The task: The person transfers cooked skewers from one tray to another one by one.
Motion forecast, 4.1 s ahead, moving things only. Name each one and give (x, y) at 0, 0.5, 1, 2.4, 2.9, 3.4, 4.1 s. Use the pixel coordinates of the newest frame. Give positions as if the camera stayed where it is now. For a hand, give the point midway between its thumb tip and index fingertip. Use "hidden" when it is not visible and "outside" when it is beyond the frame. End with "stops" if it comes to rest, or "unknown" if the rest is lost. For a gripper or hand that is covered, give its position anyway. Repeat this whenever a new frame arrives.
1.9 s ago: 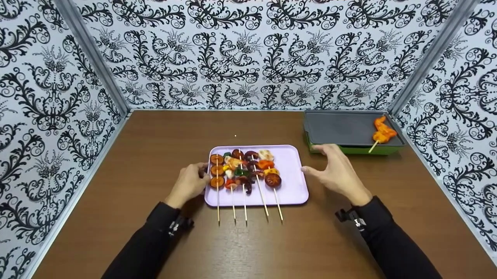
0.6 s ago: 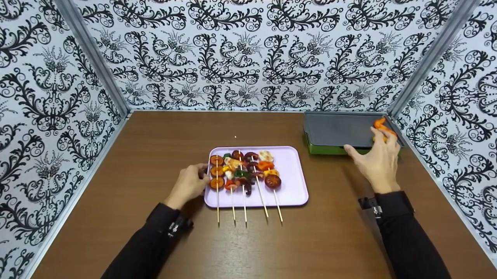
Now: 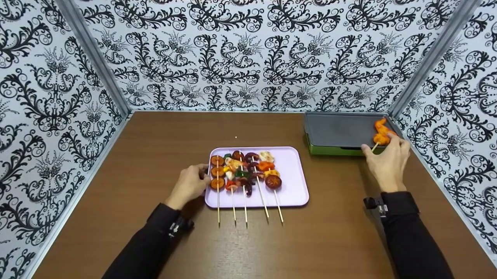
orange chicken wing skewer: (384, 133) (384, 133) (383, 133) (379, 132) (376, 130) (366, 128) (352, 126)
right hand: (379, 140) (381, 145) (377, 150) (375, 152) (372, 152) (364, 151) (351, 151)

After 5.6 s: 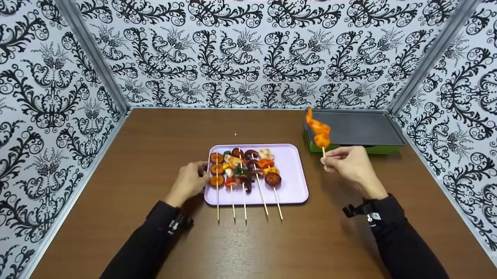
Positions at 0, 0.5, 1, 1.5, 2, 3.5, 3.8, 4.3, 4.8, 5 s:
orange chicken wing skewer: (321, 132) (311, 137) (302, 143) (295, 151) (290, 158) (291, 173) stops
right hand: (325, 160) (317, 166) (310, 173) (304, 179) (300, 186) (300, 205) (300, 205) (299, 205) (303, 197) (304, 193)

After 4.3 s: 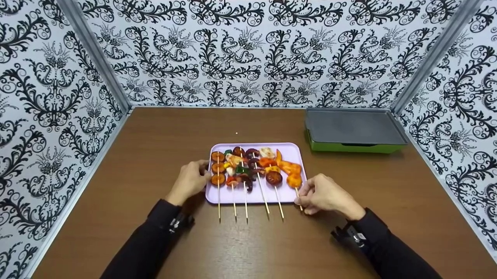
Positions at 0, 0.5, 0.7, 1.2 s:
right hand: (300, 204) (304, 196) (305, 192) (313, 180)

